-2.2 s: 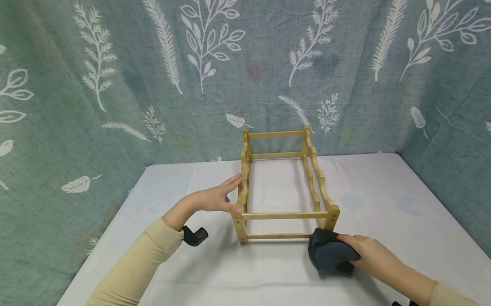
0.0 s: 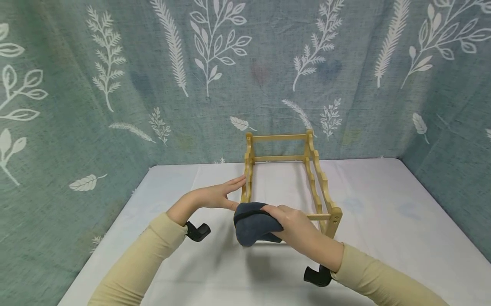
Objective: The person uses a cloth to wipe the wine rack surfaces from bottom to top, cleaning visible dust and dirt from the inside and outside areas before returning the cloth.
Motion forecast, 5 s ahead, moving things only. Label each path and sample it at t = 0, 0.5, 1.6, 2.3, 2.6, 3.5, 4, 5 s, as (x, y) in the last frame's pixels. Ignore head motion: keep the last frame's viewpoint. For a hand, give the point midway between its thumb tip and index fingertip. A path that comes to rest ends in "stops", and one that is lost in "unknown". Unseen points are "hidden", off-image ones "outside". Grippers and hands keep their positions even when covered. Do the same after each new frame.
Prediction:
dark blue cloth: (255, 224) (314, 224) (247, 233) (247, 240) (247, 234) (279, 181) (276, 149) (263, 166)
right hand: (258, 219) (316, 221) (248, 230) (246, 232) (247, 230) (280, 177) (271, 144) (260, 161)

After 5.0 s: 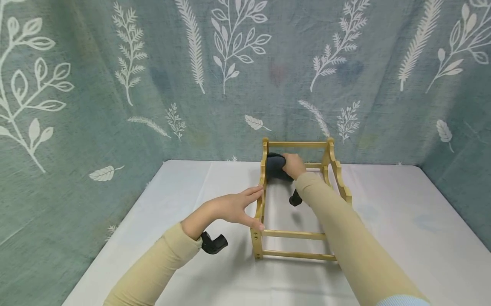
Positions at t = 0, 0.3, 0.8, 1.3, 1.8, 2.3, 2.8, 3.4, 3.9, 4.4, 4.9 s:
dark blue cloth: (276, 167) (287, 165) (303, 165) (291, 165) (292, 158) (285, 146) (315, 142) (292, 144) (284, 142) (281, 144) (319, 141)
right hand: (273, 161) (286, 159) (303, 160) (291, 158) (290, 152) (284, 139) (314, 134) (290, 137) (278, 134) (274, 138) (311, 134)

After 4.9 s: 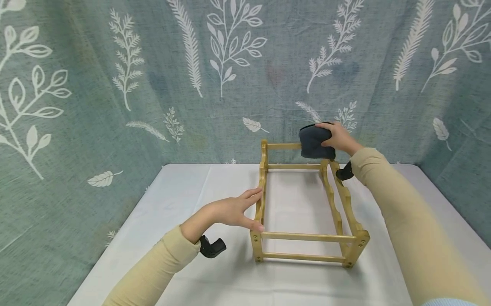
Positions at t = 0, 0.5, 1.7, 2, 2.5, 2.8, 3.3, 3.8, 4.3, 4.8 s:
dark blue cloth: (316, 142) (292, 142) (328, 134) (358, 146) (392, 195) (391, 212) (393, 213) stops
right hand: (308, 135) (286, 136) (322, 128) (354, 138) (385, 184) (383, 201) (386, 201) (344, 170) (323, 168) (327, 171)

